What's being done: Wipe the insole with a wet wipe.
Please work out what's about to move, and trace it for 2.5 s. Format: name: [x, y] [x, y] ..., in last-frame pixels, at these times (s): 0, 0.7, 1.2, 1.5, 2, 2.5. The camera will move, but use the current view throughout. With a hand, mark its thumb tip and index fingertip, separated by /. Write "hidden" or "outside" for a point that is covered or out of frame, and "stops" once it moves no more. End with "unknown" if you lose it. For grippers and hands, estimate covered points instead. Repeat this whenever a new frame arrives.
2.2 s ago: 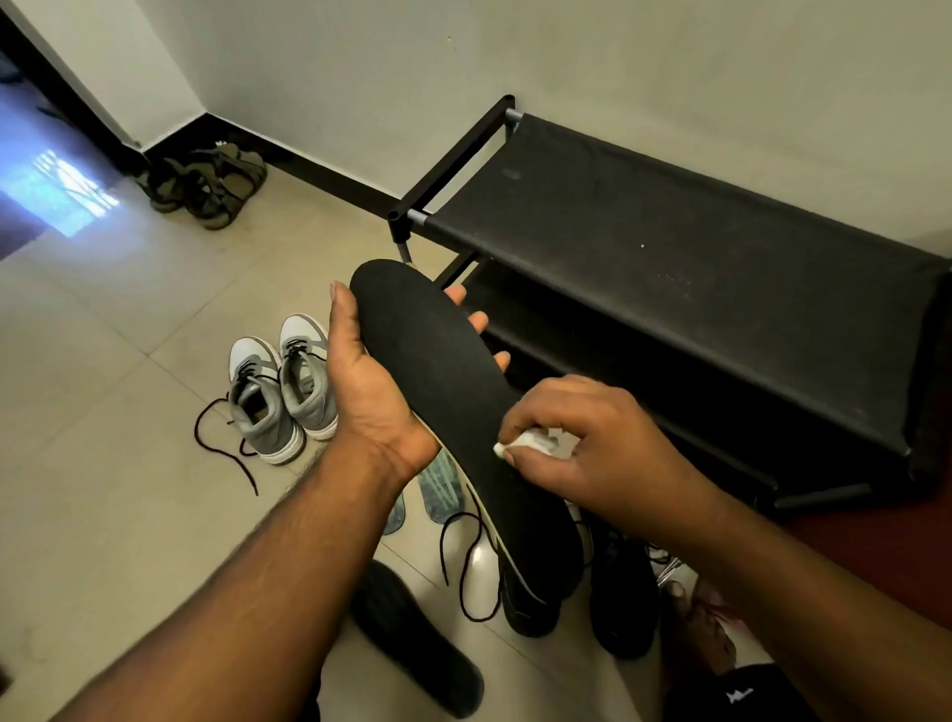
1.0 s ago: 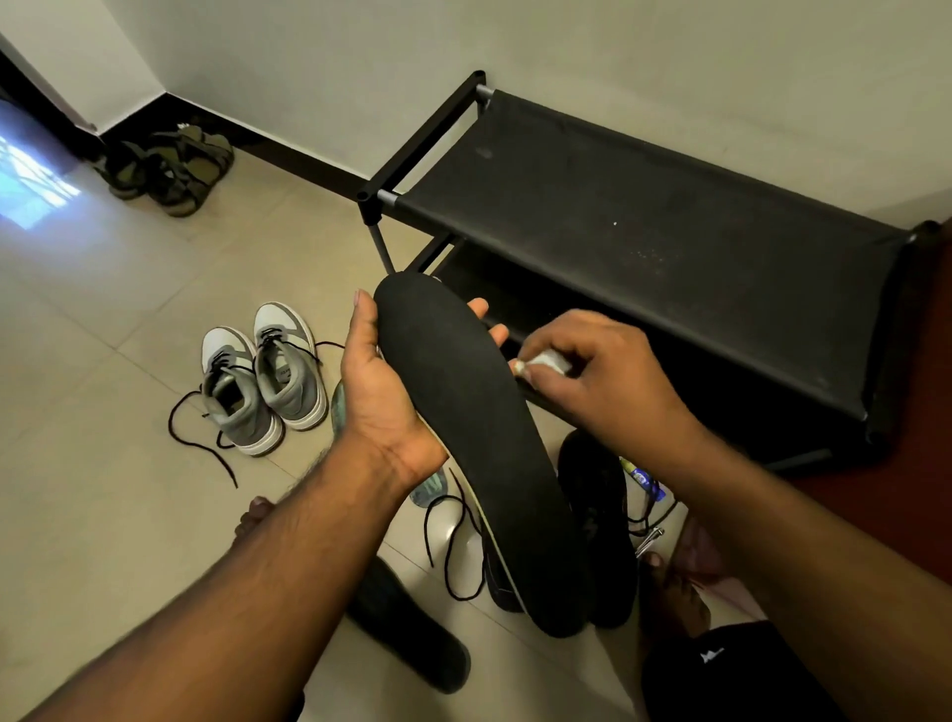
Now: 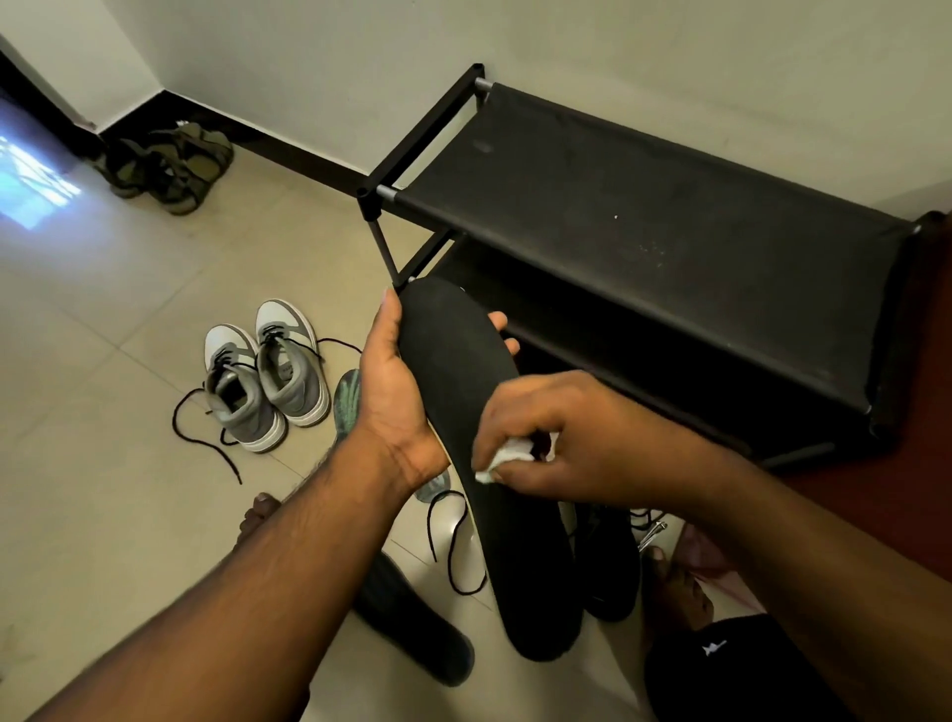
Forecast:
plain black insole: [485, 454] [527, 468] [534, 469] [507, 473] [509, 451] [523, 475]
folded white wet wipe: [506, 457] [528, 359] [510, 376] [485, 426] [501, 383] [495, 383]
left hand: [395, 289]/[487, 303] [406, 301]/[509, 322] [421, 305]/[513, 313] [395, 297]/[478, 299] [385, 299]/[464, 297] [425, 308]/[502, 325]
right hand: [490, 463]/[476, 455] [511, 362]/[506, 349] [492, 382]/[488, 362] [473, 425]/[461, 416] [486, 390]/[484, 377] [483, 388]/[479, 370]

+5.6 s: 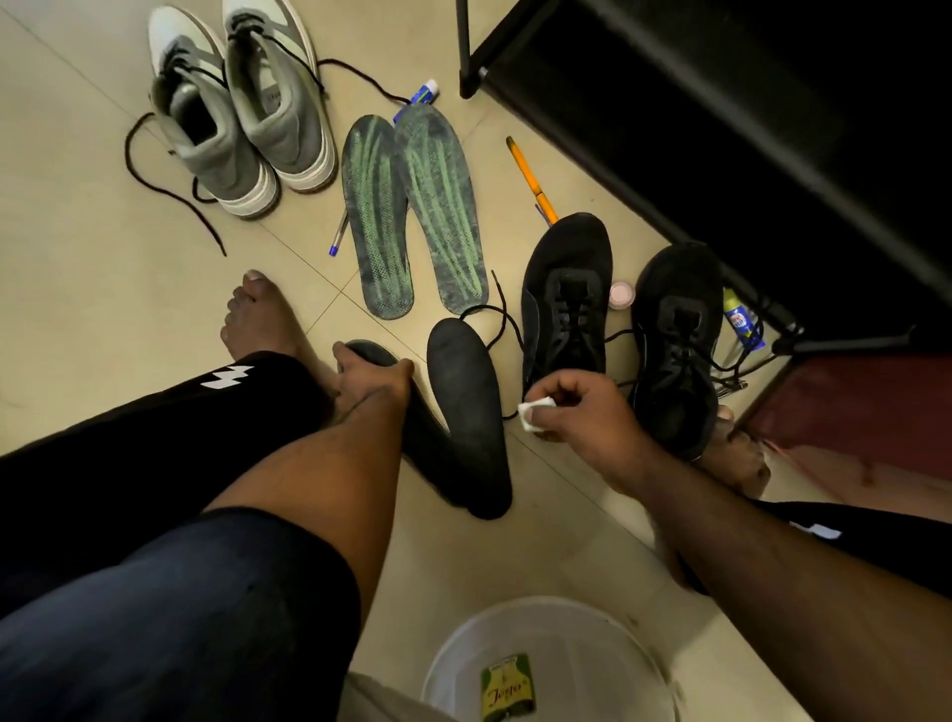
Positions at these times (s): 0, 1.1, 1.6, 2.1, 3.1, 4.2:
plain black insole: [470, 414] [498, 433] [496, 410] [451, 411] stops
black insole with pale streaks: [422, 435] [656, 385] [609, 388] [629, 386] [667, 398] [781, 389]
folded white wet wipe: [535, 412] [665, 339] [620, 349] [639, 344] hidden outside
left hand: [412, 354]/[342, 342] [466, 357]/[436, 365] [495, 361]/[419, 341] [428, 388]/[375, 366] outside/[901, 58] outside
right hand: [527, 413]/[526, 404] [644, 341]/[657, 327] [608, 347]/[612, 335] [615, 345]/[626, 330] unknown

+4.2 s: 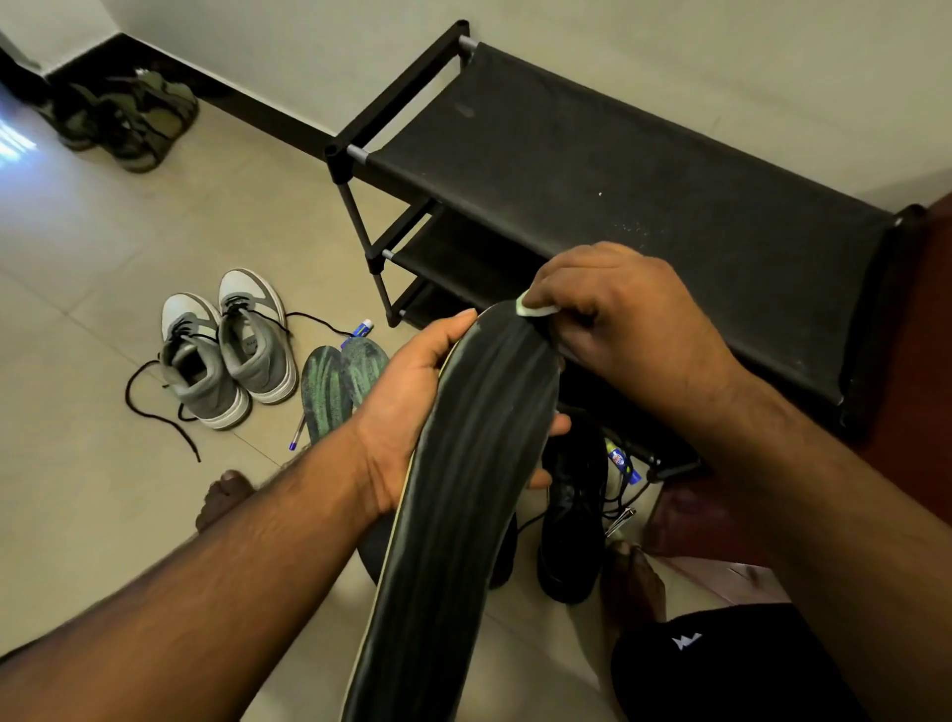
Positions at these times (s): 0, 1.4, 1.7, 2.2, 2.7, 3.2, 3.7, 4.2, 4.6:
black insole with pale streaks: [454, 514] [479, 499] [465, 507] [450, 514] [472, 633] [454, 556] [430, 590] [479, 597] [491, 578]
folded white wet wipe: [534, 307] [534, 298] [479, 349] [441, 448] [540, 313] [519, 371] [497, 388] [510, 371] [524, 355]
left hand: [478, 311]/[553, 365] [473, 317]/[550, 364] [460, 315]/[539, 353] [441, 322]/[503, 365] [450, 374]/[548, 435] [455, 357]/[524, 405] [429, 400]/[499, 444] [457, 378]/[523, 422] [465, 357]/[536, 408]
right hand: [545, 316]/[526, 308] [522, 304]/[512, 293] [473, 352]/[457, 336] [426, 454]/[409, 442] [522, 323]/[518, 306] [514, 374]/[503, 366] [488, 393]/[482, 381] [499, 378]/[490, 369] [513, 362]/[506, 354]

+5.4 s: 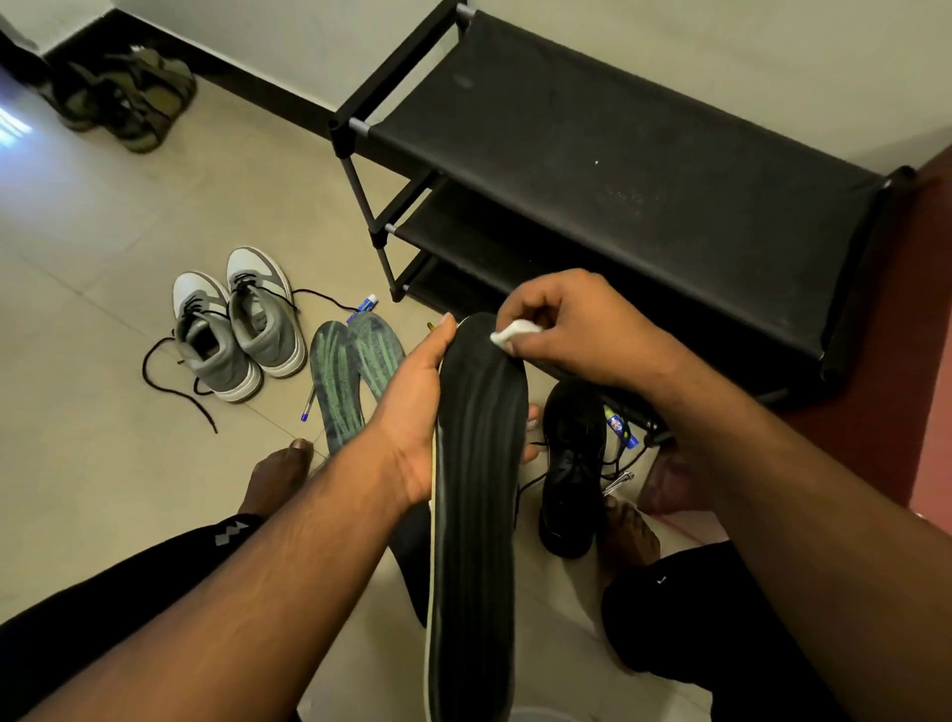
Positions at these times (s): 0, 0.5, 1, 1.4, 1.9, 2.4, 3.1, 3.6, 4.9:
black insole with pale streaks: [476, 518] [479, 508] [476, 502] [476, 498] [487, 499] [477, 492] [471, 492] [462, 484] [488, 465]
folded white wet wipe: [515, 332] [525, 332] [495, 338] [495, 337] [491, 326] [522, 320] [520, 314] [517, 341] [511, 350]
left hand: [456, 318]/[525, 367] [453, 304]/[533, 369] [444, 301]/[522, 344] [452, 299]/[528, 339] [454, 297]/[532, 335] [458, 297]/[528, 350] [450, 297]/[525, 359] [438, 286]/[508, 330] [456, 296]/[528, 327]
right hand: [502, 346]/[493, 337] [517, 340]/[511, 331] [488, 348]/[478, 341] [489, 340]/[477, 334] [483, 327]/[466, 319] [509, 320]/[495, 316] [509, 314]/[495, 311] [506, 348]/[491, 346] [502, 362]/[490, 356]

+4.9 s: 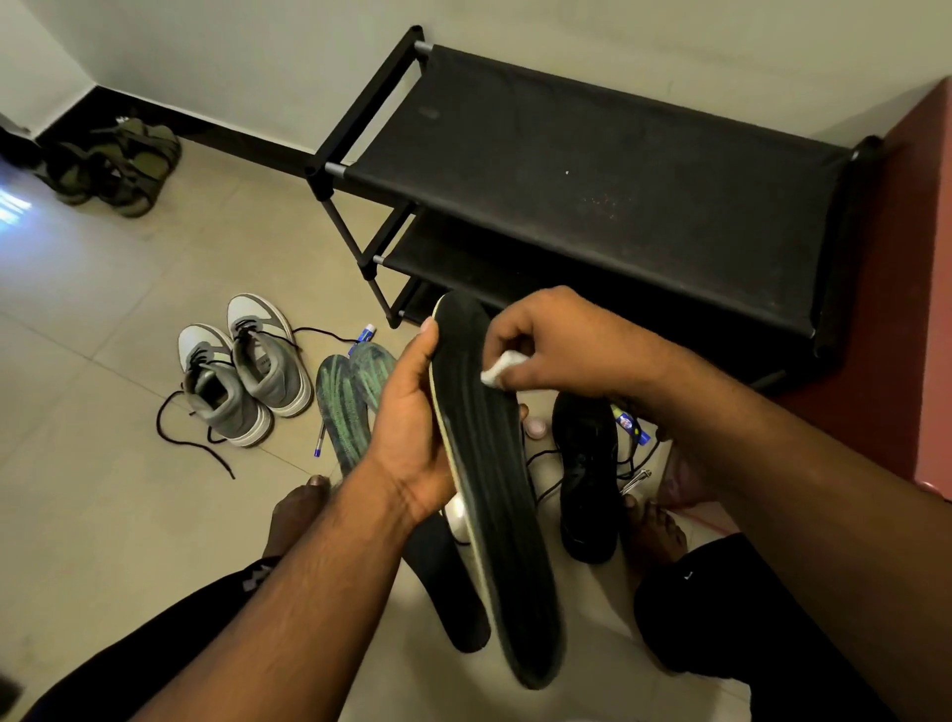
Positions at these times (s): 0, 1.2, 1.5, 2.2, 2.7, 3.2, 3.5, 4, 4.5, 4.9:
black insole with pale streaks: [494, 484] [468, 469] [469, 467] [472, 471] [479, 474] [461, 464] [462, 460] [456, 470] [456, 452] [469, 458]
folded white wet wipe: [503, 368] [498, 358] [523, 305] [500, 300] [497, 309] [461, 370] [513, 283] [501, 324] [510, 289] [479, 333]
left hand: [442, 323]/[515, 344] [431, 317]/[512, 339] [432, 314]/[513, 346] [440, 314]/[522, 346] [446, 320]/[520, 349] [413, 319]/[500, 340] [418, 315]/[503, 354] [422, 325]/[501, 351] [407, 315]/[490, 344] [430, 325]/[498, 340]
right hand: [496, 381]/[484, 376] [494, 366]/[494, 353] [511, 321]/[499, 315] [497, 304]/[487, 297] [489, 310]/[482, 305] [453, 375]/[441, 370] [505, 296]/[498, 283] [493, 325]/[476, 322] [495, 299]/[496, 294] [465, 334]/[465, 333]

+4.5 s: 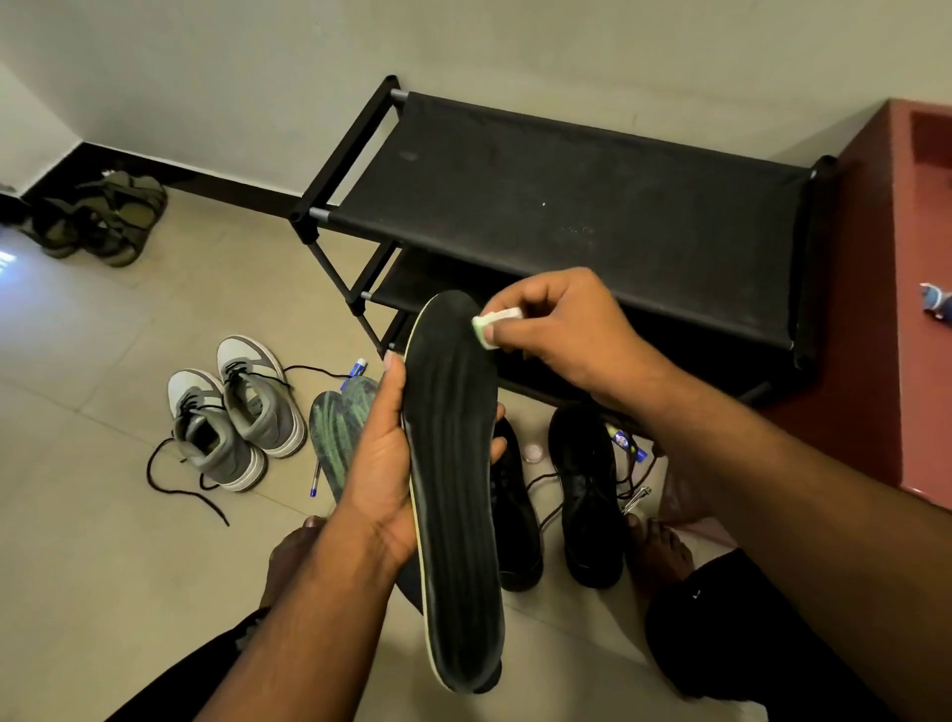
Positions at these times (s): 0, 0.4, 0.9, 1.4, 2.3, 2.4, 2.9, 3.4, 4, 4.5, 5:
black insole with pale streaks: [452, 488] [466, 493] [463, 488] [460, 487] [458, 489] [451, 486] [453, 499] [429, 483] [433, 452] stops
folded white wet wipe: [495, 323] [467, 367] [492, 356] [499, 364] [464, 371] [449, 395] [461, 391] [427, 478] [441, 458] [461, 421] [476, 414]
left hand: [396, 354]/[479, 377] [420, 362]/[487, 372] [411, 360]/[485, 373] [399, 355]/[475, 365] [432, 369]/[497, 381] [422, 364]/[491, 393] [439, 384]/[498, 404] [398, 374]/[461, 398] [395, 374]/[466, 387] [403, 370]/[469, 382] [411, 375]/[471, 378]
right hand: [482, 333]/[482, 328] [454, 370]/[454, 368] [481, 360]/[480, 358] [488, 370]/[490, 370] [458, 375]/[445, 367] [440, 401]/[425, 392] [451, 394]/[437, 389] [411, 481]/[402, 477] [427, 464]/[414, 461] [452, 427]/[438, 428] [468, 424]/[457, 429]

